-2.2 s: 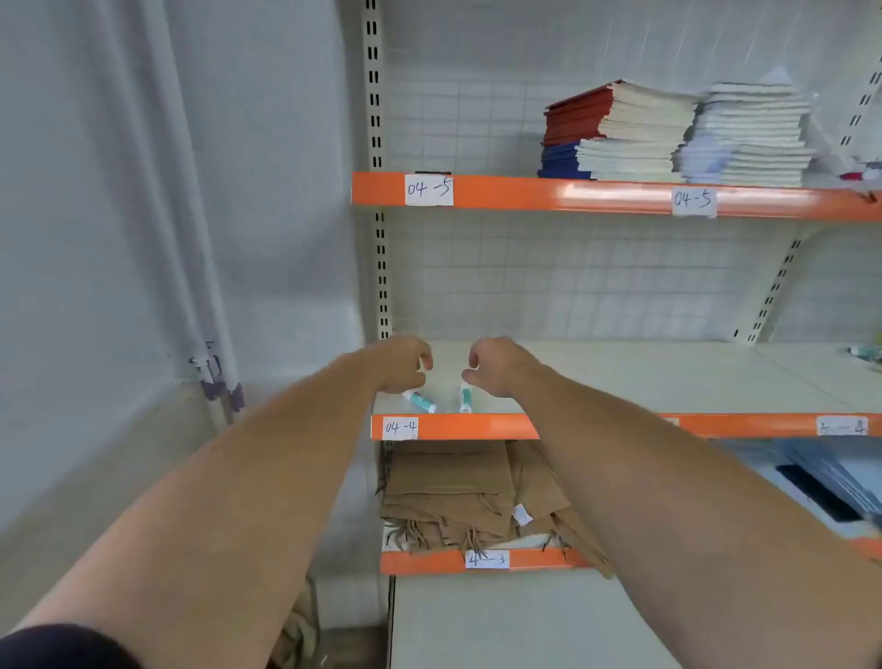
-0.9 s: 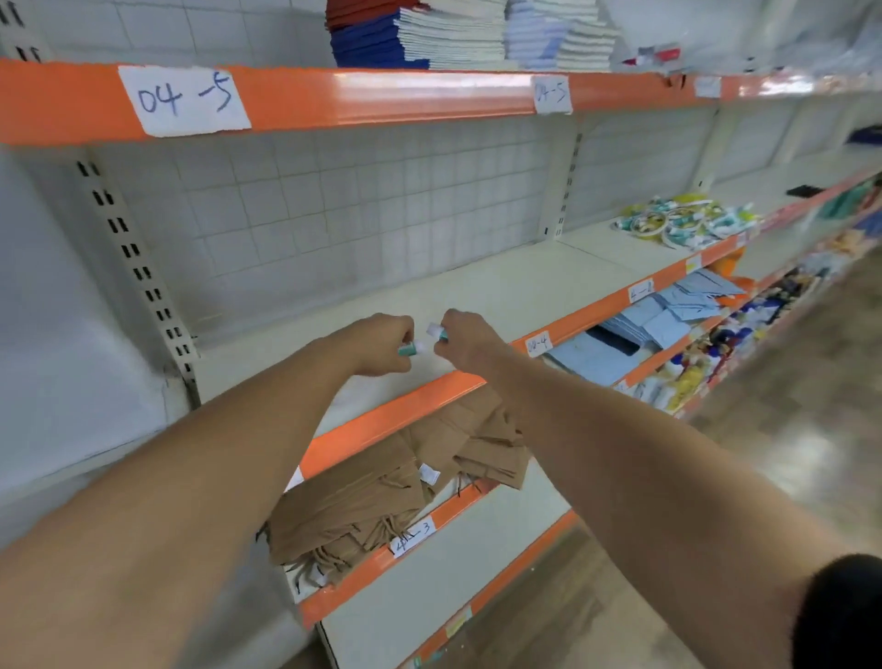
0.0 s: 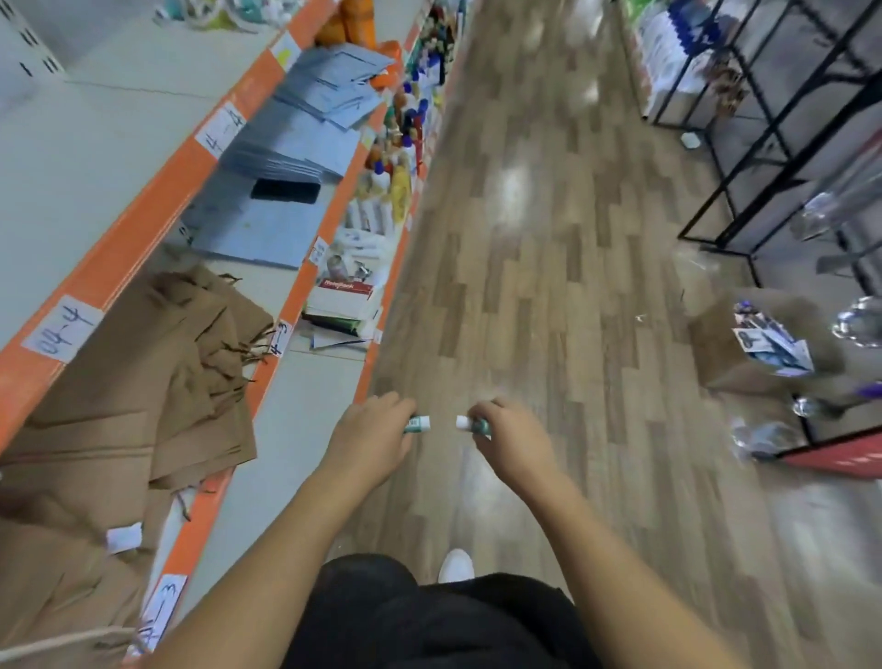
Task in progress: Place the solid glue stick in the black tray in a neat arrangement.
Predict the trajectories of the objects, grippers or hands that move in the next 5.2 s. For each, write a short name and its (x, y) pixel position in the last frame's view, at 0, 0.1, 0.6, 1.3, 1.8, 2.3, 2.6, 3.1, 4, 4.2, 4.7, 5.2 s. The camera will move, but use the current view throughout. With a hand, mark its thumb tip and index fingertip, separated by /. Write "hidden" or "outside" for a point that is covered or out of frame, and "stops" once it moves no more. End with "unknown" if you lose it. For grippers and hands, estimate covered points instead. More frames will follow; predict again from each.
green and white glue stick: (416, 423) (420, 403) (410, 274) (451, 160) (470, 110) (465, 46) (463, 32) outside outside outside outside outside
green and white glue stick: (473, 425) (477, 412) (456, 287) (489, 167) (500, 120) (495, 58) (490, 46) outside outside outside outside outside
left hand: (409, 423)/(412, 418) (413, 402)/(416, 396) (405, 270)/(408, 266) (448, 157)/(451, 158) (468, 107)/(471, 108) (463, 43)/(466, 45) (462, 31)/(464, 33) outside outside outside outside outside
right hand: (482, 424)/(474, 418) (482, 411)/(476, 402) (461, 288)/(456, 281) (490, 166)/(488, 161) (502, 118)/(499, 114) (494, 57)/(492, 52) (490, 45)/(488, 41) outside outside outside outside outside

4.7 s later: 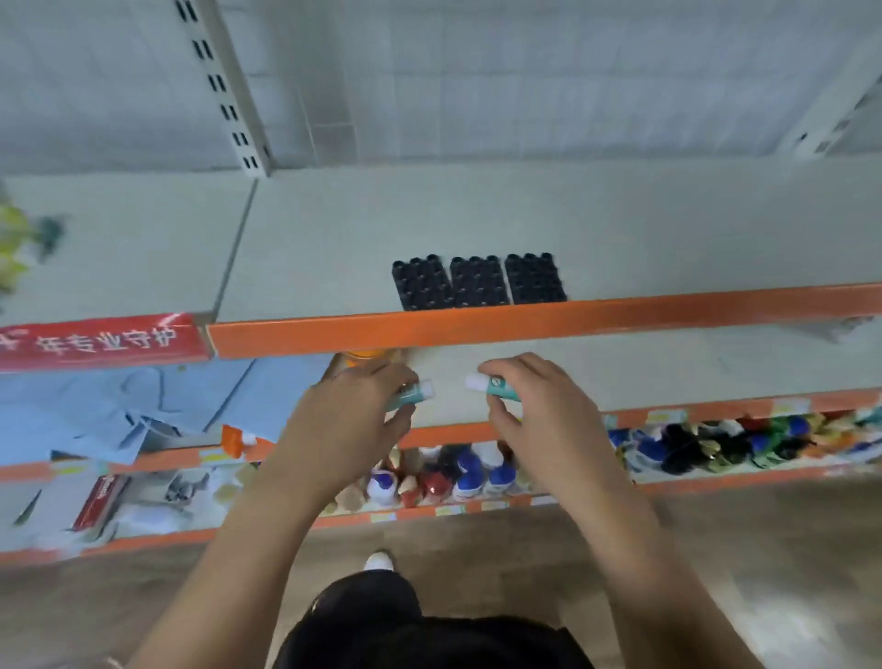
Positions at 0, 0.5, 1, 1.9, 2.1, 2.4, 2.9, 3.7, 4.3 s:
green and white glue stick: (411, 395) (354, 270) (372, 293) (372, 293) (372, 293) (372, 293) (372, 293) (392, 266) (384, 219)
green and white glue stick: (493, 386) (429, 271) (416, 259) (431, 230) stops
left hand: (409, 402)/(417, 378) (357, 277)/(370, 258) (383, 257)/(387, 244) (416, 268)/(417, 251) (414, 268)/(417, 251) (411, 268)/(414, 253) (388, 263)/(383, 237) (370, 259)/(359, 252) (384, 207)/(381, 183)
right hand: (493, 398)/(480, 367) (425, 272)/(414, 249) (409, 258)/(403, 240) (427, 226)/(425, 196) (427, 228)/(423, 200) (423, 235)/(420, 210) (434, 216)/(430, 180) (406, 270)/(402, 254) (429, 229)/(452, 221)

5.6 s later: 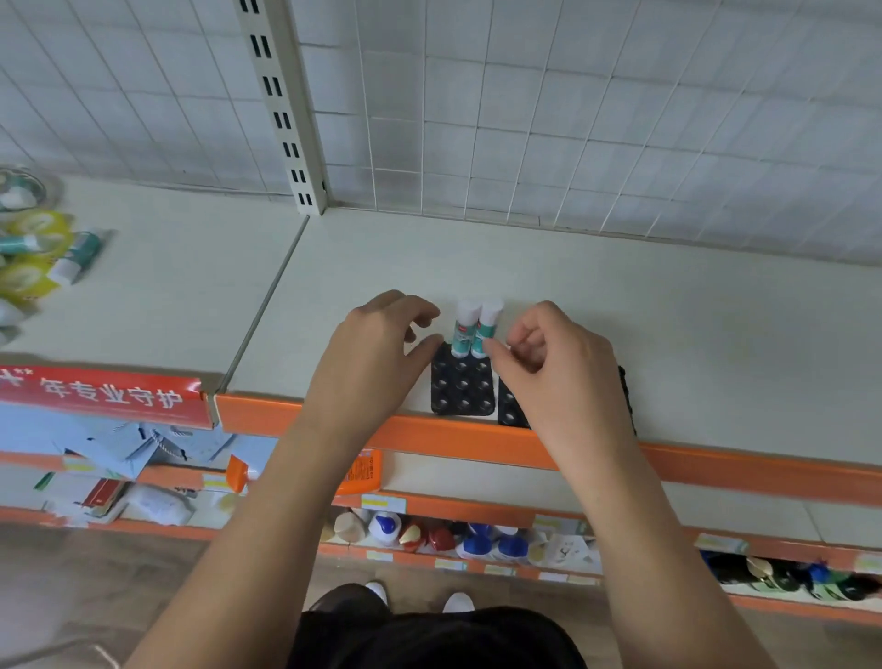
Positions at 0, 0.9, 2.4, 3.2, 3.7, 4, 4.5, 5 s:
green and white glue stick: (74, 258) (74, 258) (106, 271) (440, 395) (440, 380) (435, 382) (422, 326) (439, 320)
green and white glue stick: hidden outside outside (348, 375) (379, 397) stops
left hand: (435, 336)/(437, 311) outside (3, 289)/(28, 269) (356, 372)/(382, 355) (395, 398)/(409, 380) (402, 377)/(425, 357) (421, 330)/(435, 301) (446, 308)/(446, 298)
right hand: (489, 344)/(513, 343) outside (99, 281)/(110, 262) (437, 408)/(441, 388) (437, 388)/(444, 367) (430, 386)/(434, 361) (413, 345)/(427, 335) (472, 315)/(469, 299)

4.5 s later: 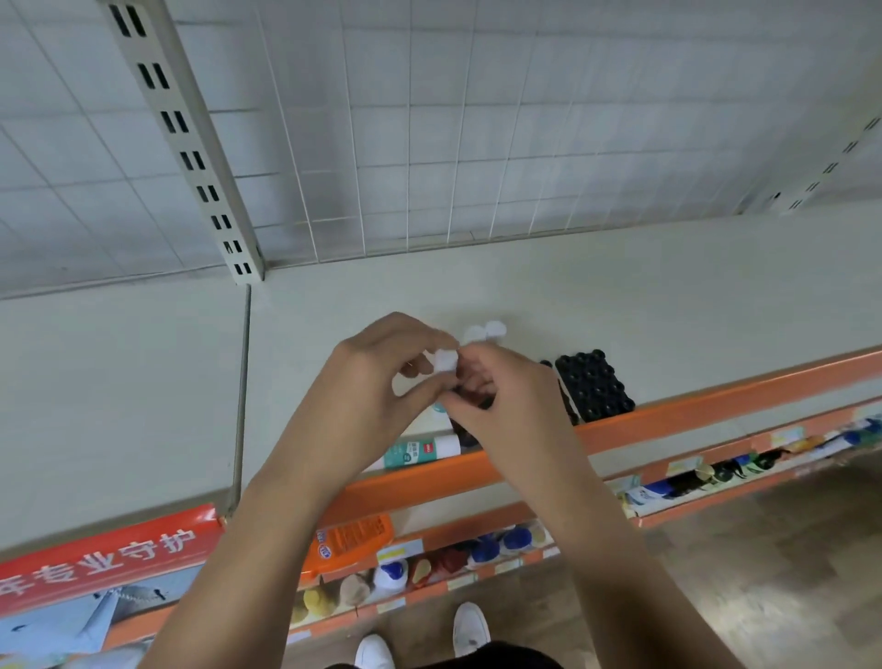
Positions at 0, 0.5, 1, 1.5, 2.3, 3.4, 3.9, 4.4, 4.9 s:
green and white glue stick: (444, 370) (458, 358) (457, 358) (455, 359) (447, 352) (446, 350) (446, 350) (444, 343) hidden
green and white glue stick: (418, 451) (418, 451) (418, 451) (418, 451) (418, 451) (437, 447) (460, 382) (502, 350) (494, 350)
black plastic tray: (467, 421) (467, 421) (467, 421) (467, 421) (467, 421) (467, 421) (467, 421) (477, 395) (466, 395)
left hand: (450, 374)/(455, 343) (459, 346)/(456, 336) (457, 343)/(448, 343) (454, 340)/(444, 339) (448, 332)/(437, 332) (441, 443)/(445, 432) (453, 390)/(455, 379) (465, 338)/(458, 318) (456, 330)/(467, 317)
right hand: (436, 389)/(446, 376) (479, 344)/(471, 330) (476, 342)/(470, 327) (476, 344)/(471, 325) (469, 337)/(469, 321) (451, 408)/(447, 403) (465, 386)/(472, 376) (508, 341)/(519, 327) (495, 338)/(500, 326)

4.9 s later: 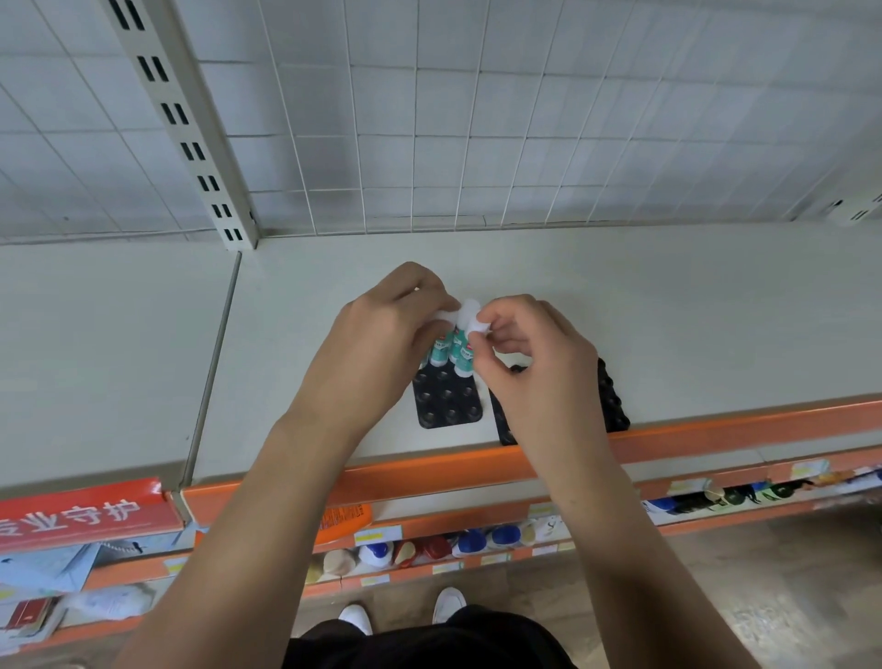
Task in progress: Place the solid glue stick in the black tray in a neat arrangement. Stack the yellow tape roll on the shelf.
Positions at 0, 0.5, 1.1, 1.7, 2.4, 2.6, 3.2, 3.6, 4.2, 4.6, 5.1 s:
yellow tape roll: hidden hidden hidden hidden outside outside outside outside (194, 355) (301, 365) (265, 406)
yellow tape roll: hidden hidden hidden hidden hidden hidden hidden outside (160, 389) (274, 411) (269, 416)
left hand: (437, 323)/(451, 310) (442, 326)/(453, 308) (329, 351)/(329, 329) outside outside outside outside outside (170, 412)/(162, 368) (286, 437)/(279, 384) (236, 418)/(251, 383)
right hand: (477, 336)/(483, 323) (473, 341)/(479, 328) (383, 359)/(378, 350) outside outside outside outside outside (189, 368)/(218, 336) (285, 380)/(309, 343) (249, 440)/(265, 367)

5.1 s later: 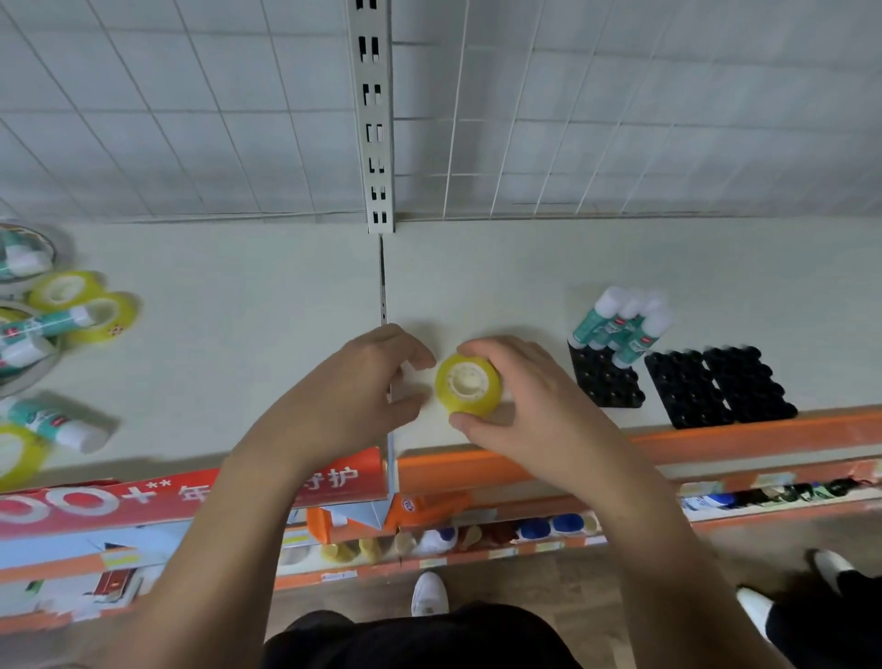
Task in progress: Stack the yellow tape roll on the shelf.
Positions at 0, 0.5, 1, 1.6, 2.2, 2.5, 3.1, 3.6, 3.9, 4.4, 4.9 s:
green and white glue stick: (55, 425) (55, 425) (55, 425) (62, 418) (68, 411) (160, 401) (606, 419) (651, 393) (636, 387) (631, 369) (641, 378)
green and white glue stick: (19, 356) (19, 356) (19, 356) outside outside (104, 378) (521, 413) (598, 416) (594, 426) stops
left hand: (427, 394)/(437, 361) (461, 417)/(451, 371) (187, 404)/(179, 385) outside outside (15, 404)/(46, 364) (540, 428)/(548, 389) (639, 429)/(615, 401) (617, 378)/(603, 378) (625, 393)/(620, 370) (658, 366)/(660, 364)
right hand: (451, 415)/(456, 346) (468, 425)/(475, 351) (199, 388)/(204, 346) outside (51, 425)/(59, 402) (138, 422)/(146, 392) (606, 439)/(603, 410) (666, 409)/(658, 383) (647, 399)/(635, 369) (624, 379)/(647, 335) (649, 385)/(657, 354)

